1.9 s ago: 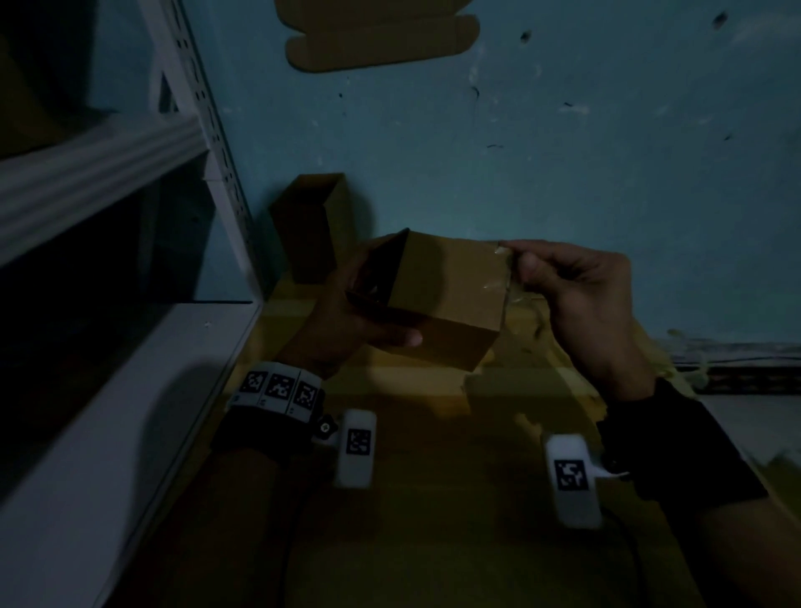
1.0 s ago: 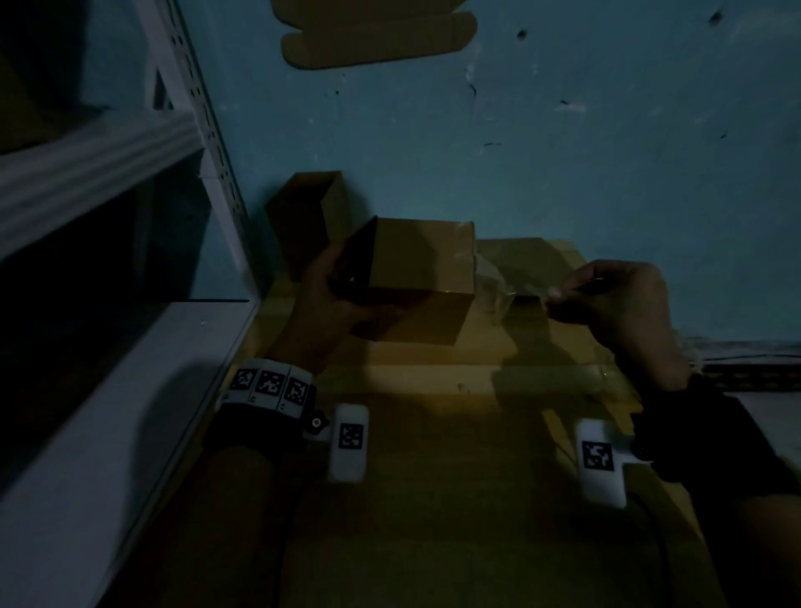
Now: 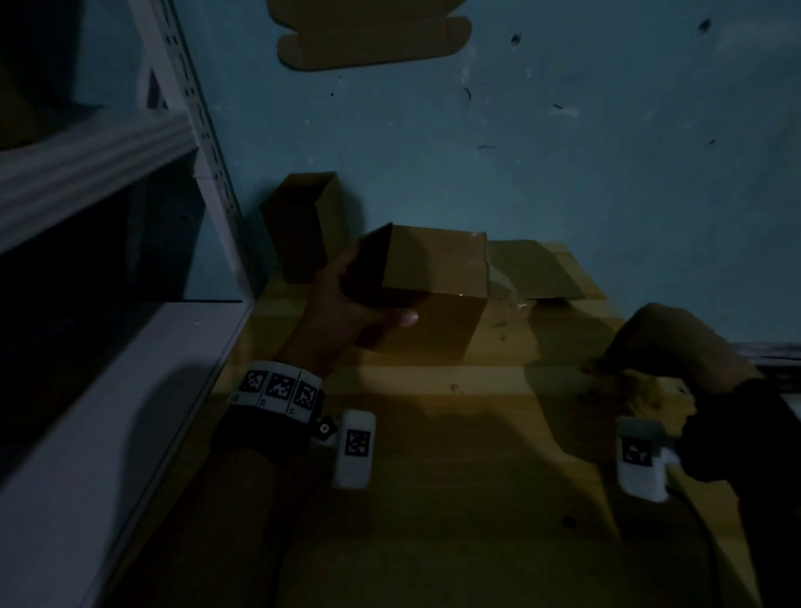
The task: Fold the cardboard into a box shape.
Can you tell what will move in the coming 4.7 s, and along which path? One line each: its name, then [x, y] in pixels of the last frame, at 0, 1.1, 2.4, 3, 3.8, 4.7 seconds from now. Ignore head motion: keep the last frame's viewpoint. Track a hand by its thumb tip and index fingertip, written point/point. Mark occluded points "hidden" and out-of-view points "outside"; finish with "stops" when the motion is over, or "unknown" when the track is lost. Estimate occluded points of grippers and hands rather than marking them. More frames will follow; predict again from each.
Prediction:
small brown cardboard box: [423, 288] [446, 290] [443, 298] [436, 294] [447, 297] [433, 296]
long crinkled strip of transparent tape: hidden [503, 281] [490, 309] [487, 288] [502, 297] [505, 278]
left hand: [413, 319]/[389, 246] [428, 338]/[412, 243] [424, 351]/[412, 250] [416, 342]/[404, 250] [446, 345]/[420, 254] [434, 329]/[403, 245]
right hand: [589, 366]/[623, 373] [508, 289]/[511, 297] [499, 266]/[532, 299] [486, 278]/[506, 325] [475, 301]/[497, 331] [527, 260]/[534, 250]

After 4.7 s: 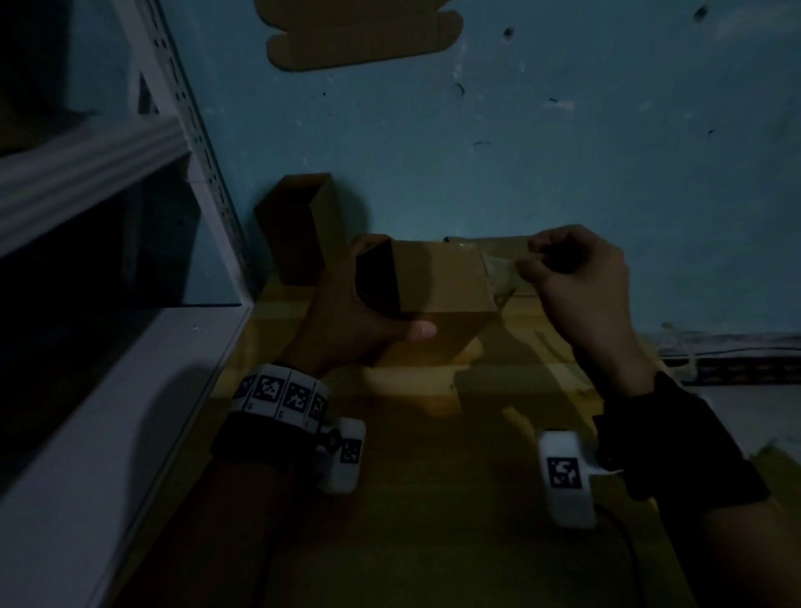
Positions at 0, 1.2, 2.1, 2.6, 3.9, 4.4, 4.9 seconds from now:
small brown cardboard box: [428, 296] [423, 357] [440, 318] [445, 322] [451, 329] [444, 321] [446, 323]
long crinkled strip of transparent tape: [501, 276] hidden [454, 286] [451, 281] [477, 286] [481, 281] [500, 269]
left hand: [430, 329]/[397, 245] [403, 289]/[381, 253] [462, 324]/[454, 258] [446, 310]/[444, 256] [462, 318]/[464, 266] [456, 322]/[445, 260] [448, 338]/[424, 266]
right hand: [523, 257]/[530, 246] [478, 313]/[466, 270] [474, 277]/[476, 291] [474, 259]/[476, 287] [501, 255]/[491, 282] [514, 246]/[499, 276] [539, 251]/[510, 253]

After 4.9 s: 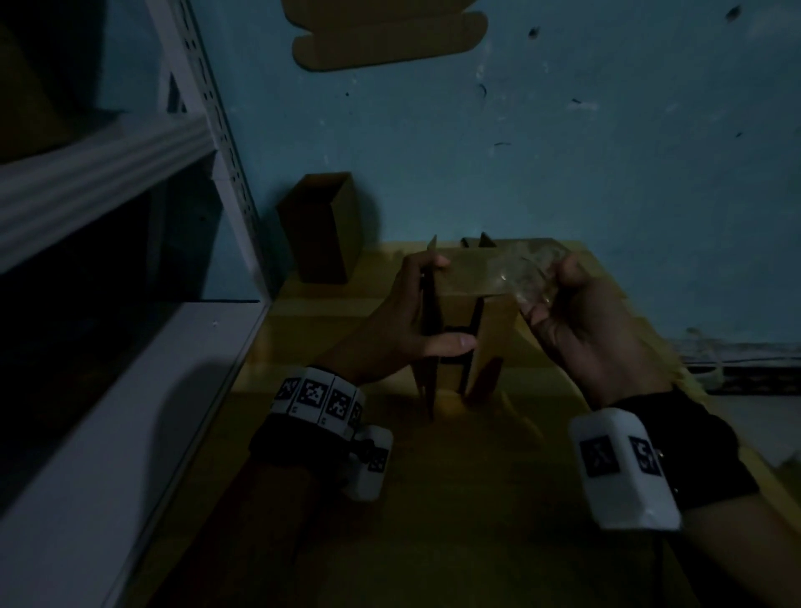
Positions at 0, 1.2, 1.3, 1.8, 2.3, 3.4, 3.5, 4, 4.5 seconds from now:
long crinkled strip of transparent tape: [523, 271] [504, 275] [503, 269] [519, 260] [550, 270] [605, 263] [618, 264] [642, 356] [635, 367]
left hand: [471, 338]/[447, 266] [472, 311]/[459, 257] [474, 311]/[460, 256] [469, 315]/[455, 264] [468, 317]/[458, 264] [454, 318]/[455, 272] stops
right hand: [564, 253]/[534, 254] [488, 275]/[506, 269] [492, 269]/[505, 276] [520, 267]/[523, 285] [532, 279]/[519, 276] [610, 259]/[611, 265] [615, 260]/[631, 262] [631, 363]/[641, 360] [597, 299]/[639, 339]

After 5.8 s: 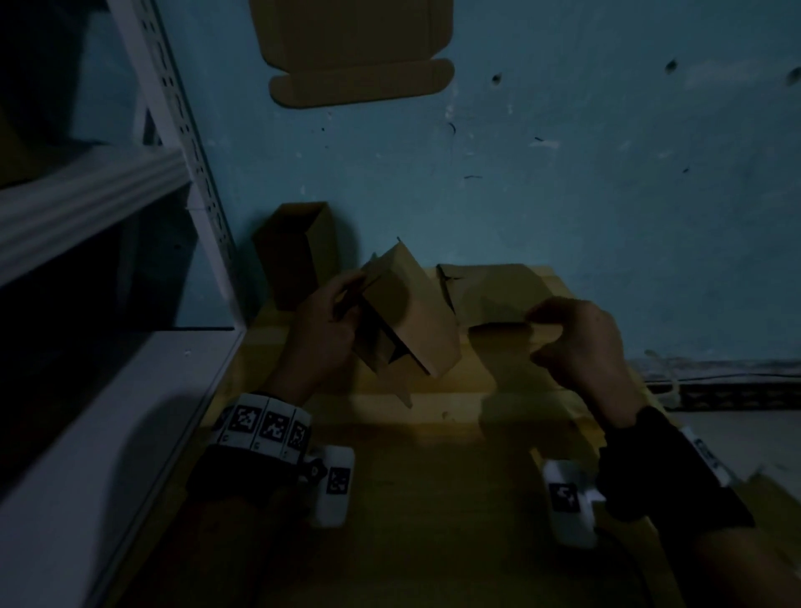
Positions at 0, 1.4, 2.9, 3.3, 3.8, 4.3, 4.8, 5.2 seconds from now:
small brown cardboard box: [405, 317] [423, 341] [425, 353] [424, 350] [432, 341] [432, 321] [423, 313] [428, 318]
left hand: [359, 302]/[367, 271] [416, 354]/[378, 316] [413, 363]/[380, 329] [392, 360]/[392, 341] [363, 373]/[384, 358] [361, 285]/[377, 294] [380, 341]/[356, 267] [367, 305]/[374, 264]
right hand: [536, 353]/[528, 320] [432, 360]/[470, 328] [437, 364]/[470, 327] [461, 353]/[473, 324] [484, 361]/[480, 321] [495, 300]/[472, 310] [493, 351]/[498, 282] [489, 317]/[489, 297]

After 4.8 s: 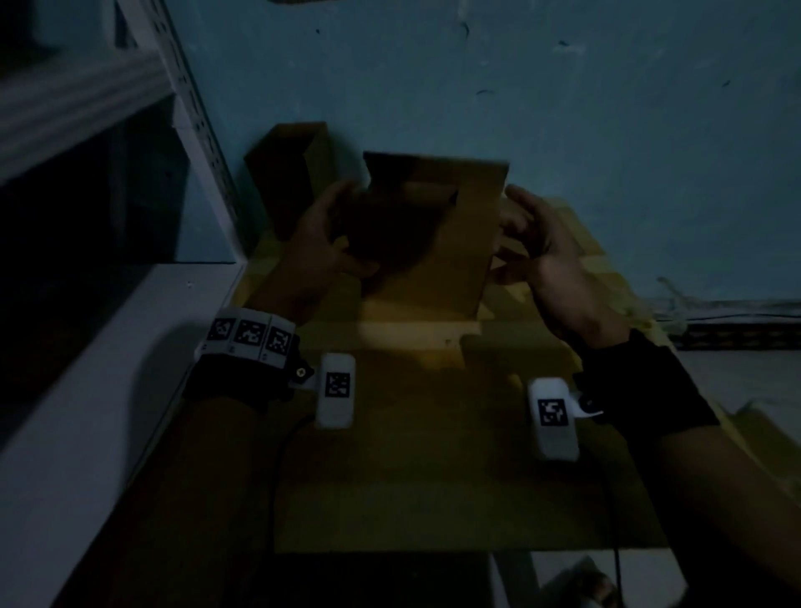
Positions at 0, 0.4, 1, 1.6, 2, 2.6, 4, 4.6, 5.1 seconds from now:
small brown cardboard box: [428, 236] [434, 241] [439, 273] [430, 277] [428, 279] [439, 277] [438, 263] [436, 251] [425, 251]
left hand: [384, 264]/[358, 185] [370, 223]/[377, 182] [416, 280]/[399, 231] [417, 281]/[391, 234] [408, 286]/[389, 234] [382, 282]/[403, 228] [394, 222]/[398, 237] [387, 227]/[388, 236] [389, 244]/[368, 223]
right hand: [499, 277]/[509, 204] [498, 240]/[498, 221] [452, 282]/[481, 232] [442, 284]/[474, 232] [444, 285]/[472, 233] [460, 281]/[483, 229] [459, 290]/[470, 216] [500, 286]/[474, 201] [474, 239]/[476, 226]

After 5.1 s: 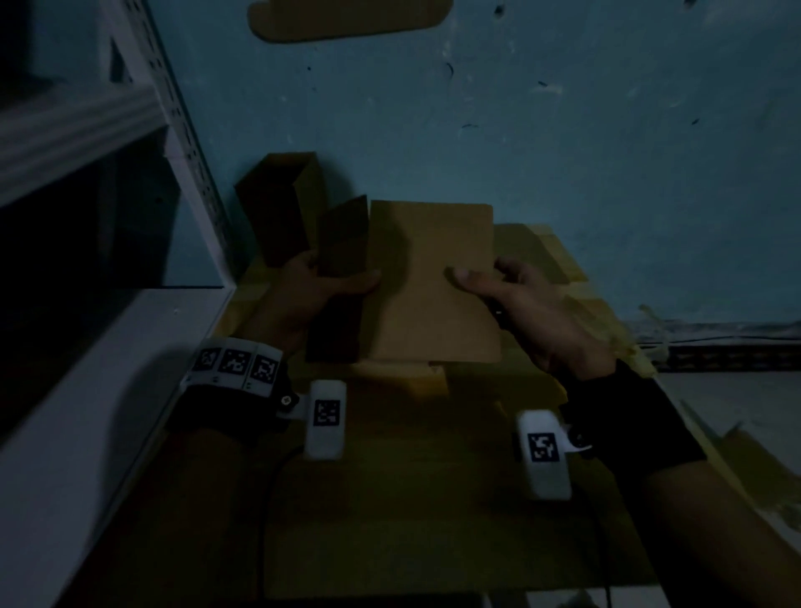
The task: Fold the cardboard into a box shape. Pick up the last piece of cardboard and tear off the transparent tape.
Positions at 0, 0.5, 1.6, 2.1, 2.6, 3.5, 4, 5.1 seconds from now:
small brown cardboard box: [411, 282] [415, 290] [447, 245] [489, 238] [527, 232] [506, 248] stops
tall open cardboard box: [283, 206] [283, 206] [283, 206] [283, 206] [283, 206] [283, 206] [283, 206] [330, 273]
left hand: [375, 274]/[355, 253] [392, 283]/[357, 244] [321, 233]/[333, 253] unknown
right hand: [458, 270]/[461, 257] [458, 279]/[464, 253] [512, 262]/[507, 264] unknown

